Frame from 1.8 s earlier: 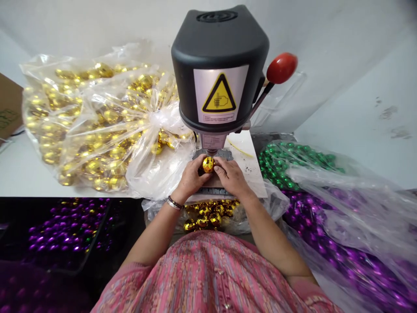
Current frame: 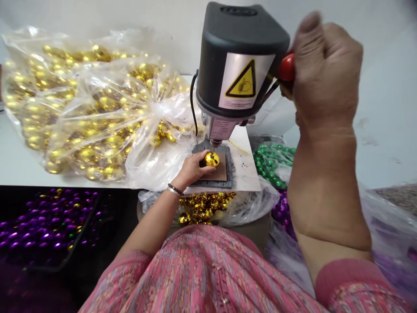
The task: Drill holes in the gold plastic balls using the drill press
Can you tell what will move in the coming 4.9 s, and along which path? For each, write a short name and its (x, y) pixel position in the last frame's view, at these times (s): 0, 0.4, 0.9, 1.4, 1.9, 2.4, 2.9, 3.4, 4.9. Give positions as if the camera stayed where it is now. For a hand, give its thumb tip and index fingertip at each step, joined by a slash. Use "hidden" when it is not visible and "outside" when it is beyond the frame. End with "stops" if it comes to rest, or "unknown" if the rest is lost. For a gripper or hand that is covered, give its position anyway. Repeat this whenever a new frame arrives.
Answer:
gold plastic ball: (212, 160) (213, 159) (213, 160) (213, 161) (212, 160) (212, 161) (208, 190) hidden hidden
gold plastic ball: hidden hidden hidden hidden hidden hidden hidden (162, 129) (211, 160)
drill press lever with red knob: (290, 68) (286, 99) (273, 138) (264, 145) (259, 147) (265, 143) (271, 114) (275, 114) (290, 65)
left hand: (213, 168)/(213, 155) (214, 168)/(214, 154) (214, 169)/(214, 154) (214, 169)/(214, 153) (214, 169)/(213, 154) (215, 169)/(214, 154) (190, 165)/(193, 156) (177, 143)/(172, 131) (212, 167)/(211, 153)
right hand: outside/(299, 56) (297, 76)/(283, 92) (274, 116)/(262, 141) (258, 140)/(258, 124) (256, 147)/(254, 133) (268, 132)/(270, 116) (296, 79)/(276, 81) (292, 88)/(275, 86) (283, 22)/(293, 63)

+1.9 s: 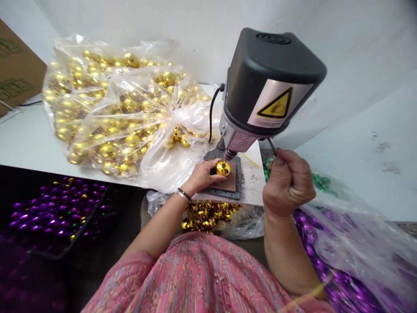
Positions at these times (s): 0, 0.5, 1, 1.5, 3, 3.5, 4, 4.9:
gold plastic ball: (223, 169) (223, 169) (217, 198) hidden hidden hidden hidden hidden
gold plastic ball: hidden hidden hidden (177, 133) (222, 168) stops
drill press lever with red knob: (280, 163) (289, 159) (303, 135) (303, 140) (303, 88) (298, 147) (292, 169) (295, 151)
left hand: (224, 177)/(224, 163) (225, 178)/(225, 163) (201, 171)/(205, 162) (190, 147)/(185, 135) (223, 175)/(223, 161) (223, 177)/(223, 162) stops
right hand: (275, 162)/(276, 149) (291, 150)/(295, 135) (330, 104)/(305, 102) (326, 112)/(303, 106) (316, 49)/(323, 86) (311, 129)/(288, 138) (276, 154)/(275, 144) (307, 140)/(295, 127)

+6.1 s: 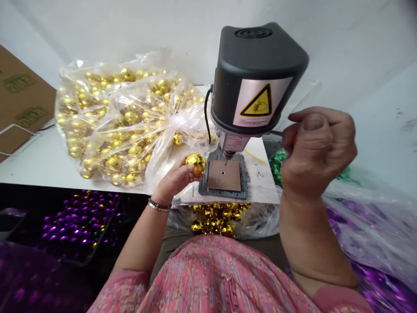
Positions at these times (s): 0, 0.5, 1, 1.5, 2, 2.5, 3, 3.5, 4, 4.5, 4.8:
gold plastic ball: (195, 163) (218, 166) (224, 166) (228, 168) (227, 169) (226, 169) (225, 170) (223, 172) (210, 226) hidden hidden
drill press lever with red knob: (300, 139) (307, 81) (306, 78) (307, 78) (296, 147) (296, 164) (282, 168) (300, 134) (297, 135) (294, 136) (298, 137)
left hand: (197, 165)/(197, 158) (221, 170)/(211, 162) (224, 175)/(220, 161) (225, 178)/(225, 162) (226, 178)/(225, 162) (227, 178)/(226, 162) (227, 179)/(225, 160) (226, 181)/(226, 164) (192, 158)/(195, 153) (156, 140)/(154, 131) (176, 149)/(173, 145)
right hand: (318, 114)/(288, 116) (299, 40)/(295, 73) (311, 22)/(292, 74) (309, 34)/(299, 72) (295, 128)/(275, 127) (277, 152)/(269, 142) (273, 160)/(266, 151) (305, 117)/(291, 109) (306, 115)/(294, 109) (304, 118)/(292, 109) (300, 123)/(290, 113)

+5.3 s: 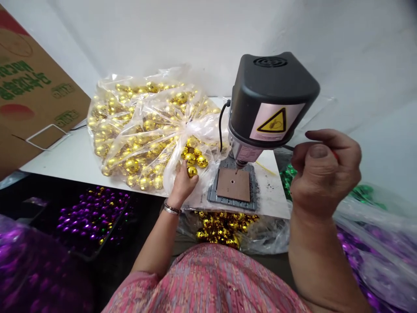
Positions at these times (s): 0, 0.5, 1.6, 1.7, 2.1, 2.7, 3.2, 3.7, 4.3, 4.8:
gold plastic ball: (192, 172) (205, 180) (227, 175) (228, 176) (233, 177) (235, 177) (235, 177) (235, 177) (227, 202) hidden
drill press lever with red knob: (323, 156) (325, 160) (329, 159) (330, 158) (328, 158) (312, 176) (302, 180) (290, 184) (314, 144) (315, 144)
left hand: (196, 176)/(189, 159) (202, 175)/(203, 167) (230, 182)/(227, 169) (231, 183)/(229, 170) (234, 184)/(236, 169) (236, 185)/(238, 175) (235, 185)/(236, 174) (236, 186)/(236, 174) (227, 212)/(231, 188) (193, 162)/(193, 154)
right hand: (316, 146)/(304, 133) (314, 149)/(304, 136) (316, 150)/(304, 136) (315, 150)/(303, 137) (312, 150)/(298, 137) (293, 165)/(285, 157) (287, 171)/(281, 165) (283, 177)/(277, 174) (332, 126)/(311, 126) (330, 129)/(311, 126)

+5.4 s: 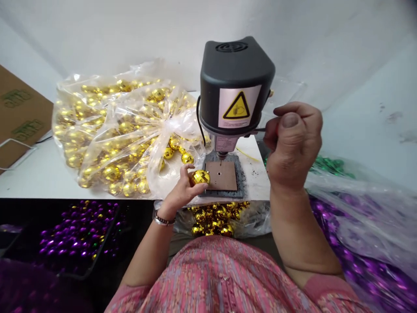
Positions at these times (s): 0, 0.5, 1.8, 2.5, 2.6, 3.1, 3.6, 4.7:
gold plastic ball: (201, 177) (212, 171) (221, 171) (221, 171) (221, 170) (214, 208) hidden hidden
gold plastic ball: (188, 159) (188, 159) (188, 159) (188, 159) (188, 159) (188, 159) (186, 158) (218, 170)
drill press lever with red knob: (284, 130) (296, 126) (277, 161) (264, 170) (267, 167) (278, 138) (276, 140) (290, 126)
left hand: (204, 183)/(196, 167) (216, 178)/(211, 164) (223, 178)/(222, 167) (223, 180)/(221, 164) (224, 179)/(221, 165) (201, 176)/(201, 166) (192, 161)/(188, 158) (219, 175)/(218, 163)
right hand: (287, 116)/(273, 111) (288, 117)/(271, 113) (262, 153)/(255, 145) (258, 164)/(251, 161) (264, 158)/(256, 153) (285, 119)/(269, 118) (281, 126)/(266, 122) (289, 110)/(266, 116)

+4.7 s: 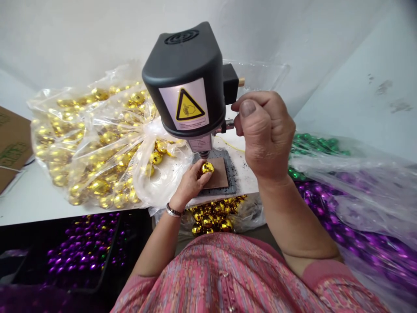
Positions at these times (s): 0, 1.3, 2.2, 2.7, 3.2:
gold plastic ball: (207, 169) (209, 168) (210, 169) (210, 169) (214, 196)
drill press lever with red knob: (253, 120) (255, 136) (247, 158) (245, 159) (244, 137)
left hand: (209, 174)/(207, 162) (214, 175)/(210, 160) (214, 176)/(211, 162) (215, 176)/(211, 162) (196, 181)/(197, 169)
right hand: (245, 104)/(230, 111) (241, 126)/(229, 123) (238, 156)/(231, 150) (241, 152)/(233, 145) (245, 121)/(238, 119)

